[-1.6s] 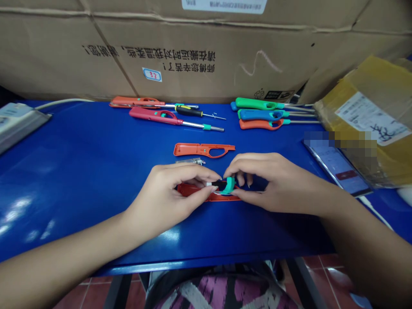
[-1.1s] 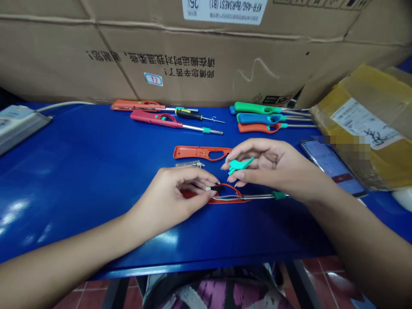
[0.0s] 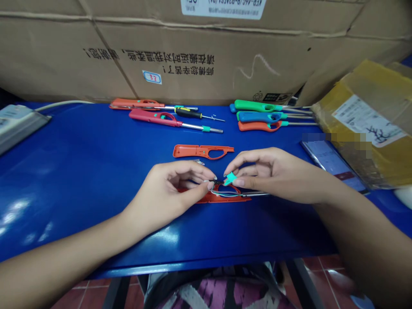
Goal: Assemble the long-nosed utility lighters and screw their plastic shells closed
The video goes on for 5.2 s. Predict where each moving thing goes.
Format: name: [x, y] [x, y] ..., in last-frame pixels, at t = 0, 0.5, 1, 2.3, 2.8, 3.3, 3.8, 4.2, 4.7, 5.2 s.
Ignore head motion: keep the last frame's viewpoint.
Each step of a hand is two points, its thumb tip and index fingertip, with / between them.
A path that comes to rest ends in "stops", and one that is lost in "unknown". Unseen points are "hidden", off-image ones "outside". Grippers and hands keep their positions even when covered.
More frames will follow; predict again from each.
green plastic trigger: [230, 179] [227, 186] [227, 186] [223, 188] stops
left hand: [216, 187]/[216, 181] [217, 188]/[217, 183] [217, 189]/[217, 184] [214, 211]/[224, 184] [208, 198]/[221, 187] [203, 200]/[219, 181] [210, 199]/[219, 186] [210, 200]/[222, 190] [213, 200]/[221, 190] [212, 199]/[223, 184]
right hand: [233, 185]/[227, 178] [229, 196]/[224, 186] [228, 196]/[226, 187] [225, 194]/[222, 191] [225, 192]/[220, 194] [222, 190]/[218, 185] [221, 194]/[226, 188] [225, 192]/[229, 194] [224, 192]/[228, 196] [228, 183]/[231, 188]

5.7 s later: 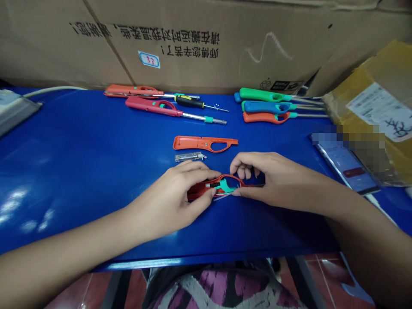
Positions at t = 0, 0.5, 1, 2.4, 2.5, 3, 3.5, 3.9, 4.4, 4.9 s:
open orange lighter body with metal nozzle: [216, 188] [217, 187] [216, 185] [223, 174] [222, 173] [215, 174] [219, 175] stops
green plastic trigger: [224, 185] [225, 184] [224, 182] [226, 179] [225, 177] [222, 174] [217, 177] stops
small black piezo igniter: [212, 185] hidden hidden hidden hidden [209, 176] hidden hidden hidden hidden
left hand: [213, 191]/[225, 177] [215, 186]/[227, 176] [215, 184]/[225, 174] [213, 184]/[227, 169] [213, 182]/[226, 168] [218, 183]/[225, 166] [216, 176]/[217, 170] [215, 174]/[218, 165] stops
right hand: [235, 190]/[236, 180] [235, 188]/[236, 190] [243, 185]/[236, 184] [235, 183]/[234, 182] [234, 180]/[235, 182] [227, 178]/[230, 176] [233, 186]/[236, 173] [249, 181]/[249, 180] [248, 178]/[244, 182] [247, 180]/[236, 177]

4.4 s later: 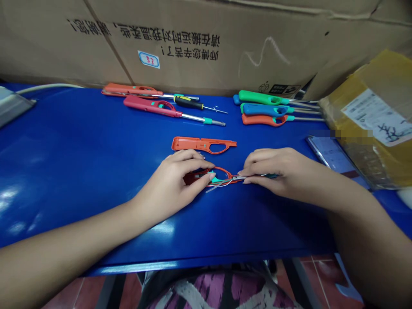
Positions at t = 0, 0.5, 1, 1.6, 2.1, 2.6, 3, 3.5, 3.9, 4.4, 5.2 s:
left hand: [213, 175]/[218, 168] [214, 176]/[217, 168] [213, 175]/[216, 168] [213, 175]/[217, 169] [215, 179]/[220, 173] [218, 186]/[220, 172] [213, 193]/[216, 192] stops
right hand: [246, 180]/[243, 184] [245, 182]/[234, 178] [249, 175]/[240, 185] [236, 178]/[234, 184] [232, 181]/[233, 176] [235, 181]/[233, 171] [234, 187]/[234, 191] [233, 182]/[234, 186] [232, 191]/[234, 189] [231, 185]/[234, 190] [235, 185]/[231, 186]

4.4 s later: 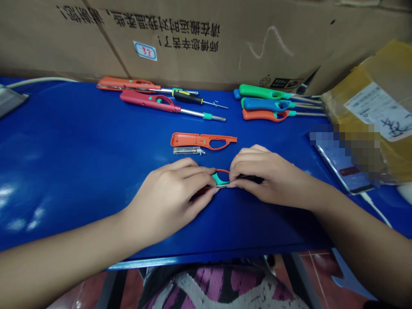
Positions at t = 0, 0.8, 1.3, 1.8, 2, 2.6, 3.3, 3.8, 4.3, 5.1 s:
green plastic trigger: [218, 179] [218, 181] [219, 181] [219, 180] [219, 180] [224, 179] [223, 180] [224, 176] stops
clear lighter gas tank: [189, 151] [189, 151] [189, 151] [189, 151] [189, 151] [189, 151] [189, 151] [188, 155] [197, 159] [201, 169]
left hand: [216, 190]/[217, 189] [216, 190]/[217, 190] [215, 190]/[217, 192] [213, 192]/[220, 190] [214, 194]/[222, 191] [218, 190]/[223, 179] [215, 189]/[218, 171] [189, 158]/[189, 154] [199, 162]/[203, 158] [207, 174]/[212, 175]
right hand: [232, 182]/[234, 187] [236, 181]/[232, 183] [241, 182]/[233, 183] [242, 177]/[236, 177] [243, 177]/[241, 175] [231, 182]/[229, 181] [228, 184]/[225, 187] [226, 182]/[224, 186] stops

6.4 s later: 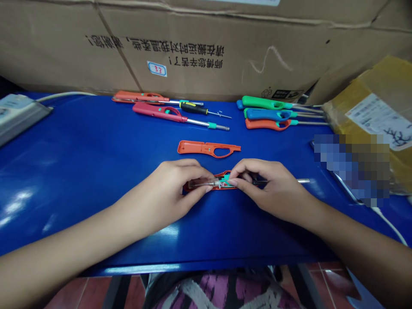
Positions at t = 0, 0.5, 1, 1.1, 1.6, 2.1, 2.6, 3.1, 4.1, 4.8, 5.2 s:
left hand: [210, 186]/[218, 184] [211, 186]/[217, 184] [214, 188]/[220, 185] [214, 189]/[220, 184] [215, 188]/[220, 185] [214, 189]/[220, 185] [216, 189]/[222, 187] [217, 189]/[224, 186] [217, 188]/[226, 185] [217, 188]/[223, 183] [217, 189]/[228, 183]

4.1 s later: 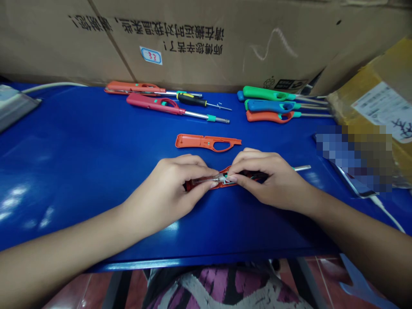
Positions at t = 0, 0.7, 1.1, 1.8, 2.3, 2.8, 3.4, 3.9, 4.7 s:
clear lighter gas tank: [206, 180] [206, 179] [207, 180] [207, 180] [207, 180] [206, 177] [210, 181] [207, 186] [208, 189]
left hand: [217, 183]/[226, 180] [217, 183]/[223, 177] [217, 185]/[228, 178] [218, 185]/[226, 179] [216, 184]/[226, 179] [214, 180]/[220, 176] [215, 187]/[215, 181] [214, 182]/[218, 174] [213, 180]/[223, 175]
right hand: [231, 177]/[228, 183] [230, 178]/[225, 181] [230, 179]/[225, 181] [231, 178]/[230, 178] [231, 177]/[231, 184] [232, 175]/[230, 172] [227, 184]/[222, 176] [234, 175]/[228, 168] [247, 174]/[241, 169]

